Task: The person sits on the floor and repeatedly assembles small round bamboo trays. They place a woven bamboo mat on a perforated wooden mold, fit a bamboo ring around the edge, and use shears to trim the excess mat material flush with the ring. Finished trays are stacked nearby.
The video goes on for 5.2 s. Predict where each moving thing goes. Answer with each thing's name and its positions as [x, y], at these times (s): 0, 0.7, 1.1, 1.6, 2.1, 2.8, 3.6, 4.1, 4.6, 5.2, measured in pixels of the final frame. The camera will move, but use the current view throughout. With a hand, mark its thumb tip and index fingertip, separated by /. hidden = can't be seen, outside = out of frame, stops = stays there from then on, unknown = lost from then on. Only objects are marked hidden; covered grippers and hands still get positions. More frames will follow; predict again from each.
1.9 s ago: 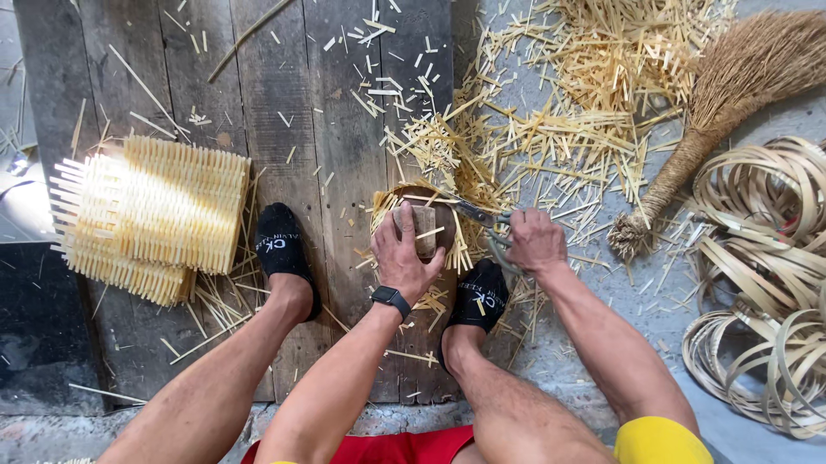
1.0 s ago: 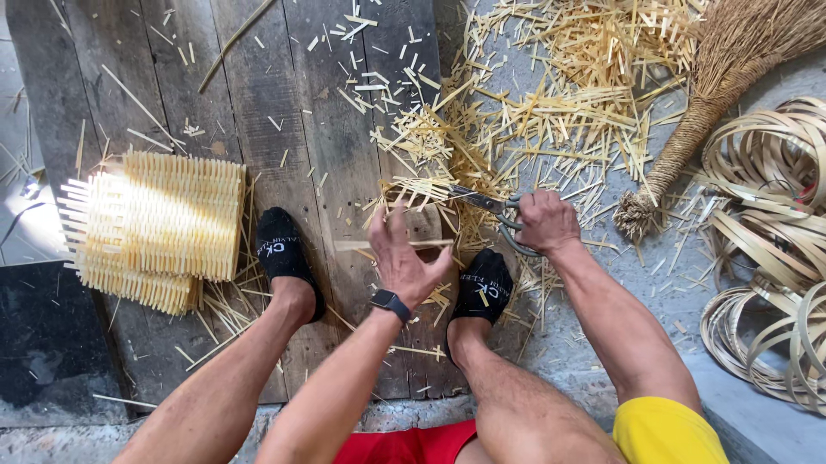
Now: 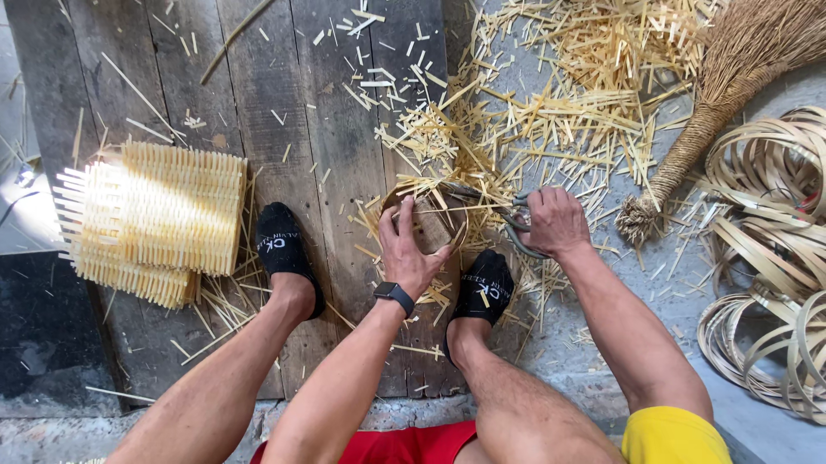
metal shears: [501, 209] [494, 205] [495, 201] [499, 206] [498, 198] [512, 202] [550, 197] stops
round perforated wooden mold: [429, 224] [424, 223] [429, 230] [427, 219] [436, 227] [435, 230] [434, 233] [449, 241] [439, 240] [428, 232]
small round bamboo tray: [423, 222] [425, 217] [428, 224] [427, 222] [426, 227] [425, 230] [424, 231] [432, 243] [426, 236] [424, 231]
bunch of bamboo mat trimmings: hidden hidden [461, 204] [461, 204] [461, 204] [461, 204] [533, 146] hidden hidden hidden
left hand: [448, 248]/[407, 193] [445, 244]/[407, 192] [435, 255]/[436, 193] [451, 248]/[438, 197] [442, 268]/[451, 218] [437, 271]/[451, 229] [400, 185]/[393, 175] [441, 200]/[435, 193] [393, 223]/[385, 215] [379, 225]/[382, 223]
right hand: [521, 217]/[539, 205] [514, 218]/[530, 208] [516, 223]/[530, 209] [521, 216]/[530, 209] [523, 227]/[536, 198] [524, 221]/[542, 212] [505, 192]/[507, 184] [460, 227]/[465, 226] [461, 232]/[464, 226] [469, 232]/[465, 221]

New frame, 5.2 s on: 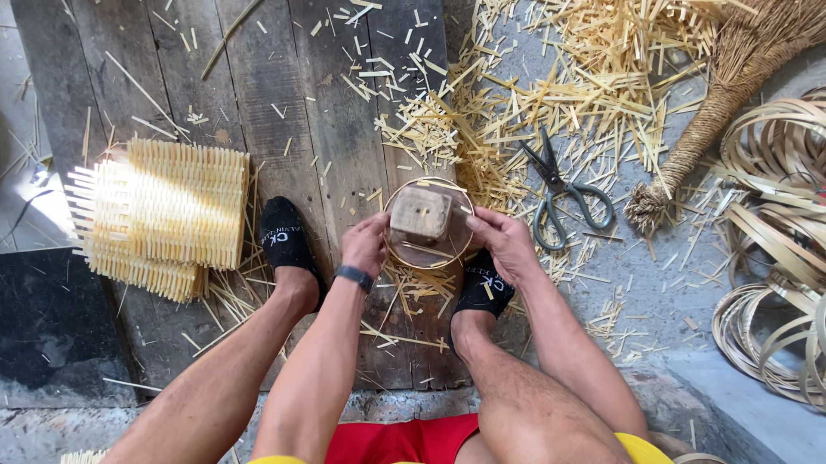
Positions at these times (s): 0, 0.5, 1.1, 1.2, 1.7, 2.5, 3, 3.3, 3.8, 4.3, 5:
round perforated wooden mold: [425, 220] [415, 225] [394, 221] [400, 224] [424, 215] [348, 211] [358, 229] [358, 229] hidden hidden hidden
small round bamboo tray: [429, 223] [417, 226] [409, 205] [400, 203] [318, 160] hidden hidden hidden hidden hidden hidden
square woven bamboo mat: [185, 204] [185, 204] [185, 204] [185, 204] [185, 204] [185, 204] [141, 182] [341, 163] [405, 211] [403, 229] [401, 225]
bamboo ring: hidden hidden hidden hidden hidden hidden hidden hidden hidden outside [730, 270]
left hand: [383, 217]/[386, 215] [407, 251]/[413, 249] [411, 212]/[416, 198] [401, 203]/[414, 192] [330, 180]/[334, 181] [267, 176]/[237, 158] [179, 181]/[158, 155] [355, 235]/[383, 205] [374, 216]/[367, 201] [354, 233]/[337, 216] [298, 208]/[273, 195]
right hand: [473, 223]/[470, 212] [455, 242]/[456, 245] [431, 235]/[455, 208] [441, 236]/[456, 211] [502, 215]/[496, 202] [445, 215]/[442, 225] [461, 210]/[453, 222] [488, 189]/[461, 194] [450, 208]/[458, 203] [537, 203]/[552, 191] [663, 297]/[664, 298]

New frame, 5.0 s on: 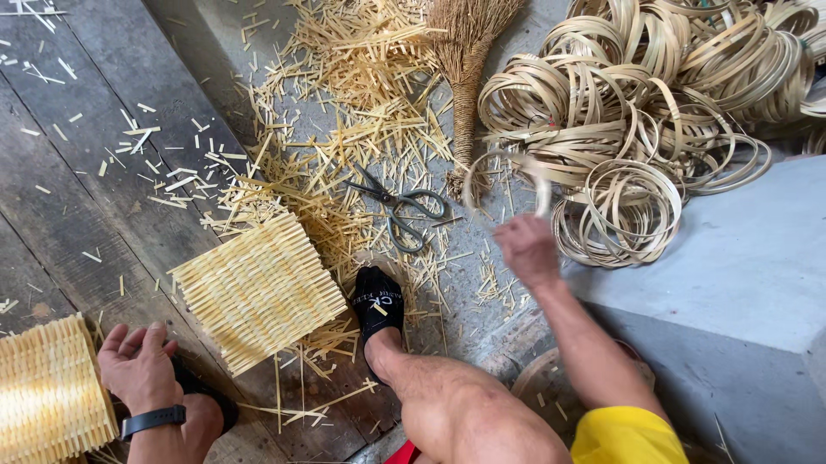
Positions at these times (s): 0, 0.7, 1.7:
bamboo ring: [506, 191] [398, 250] [214, 452]
left hand: [158, 326]/[125, 327] [384, 269]/[378, 237] [150, 235]/[220, 289]
right hand: [497, 234]/[499, 234] [416, 185]/[414, 196] [208, 294]/[212, 285]

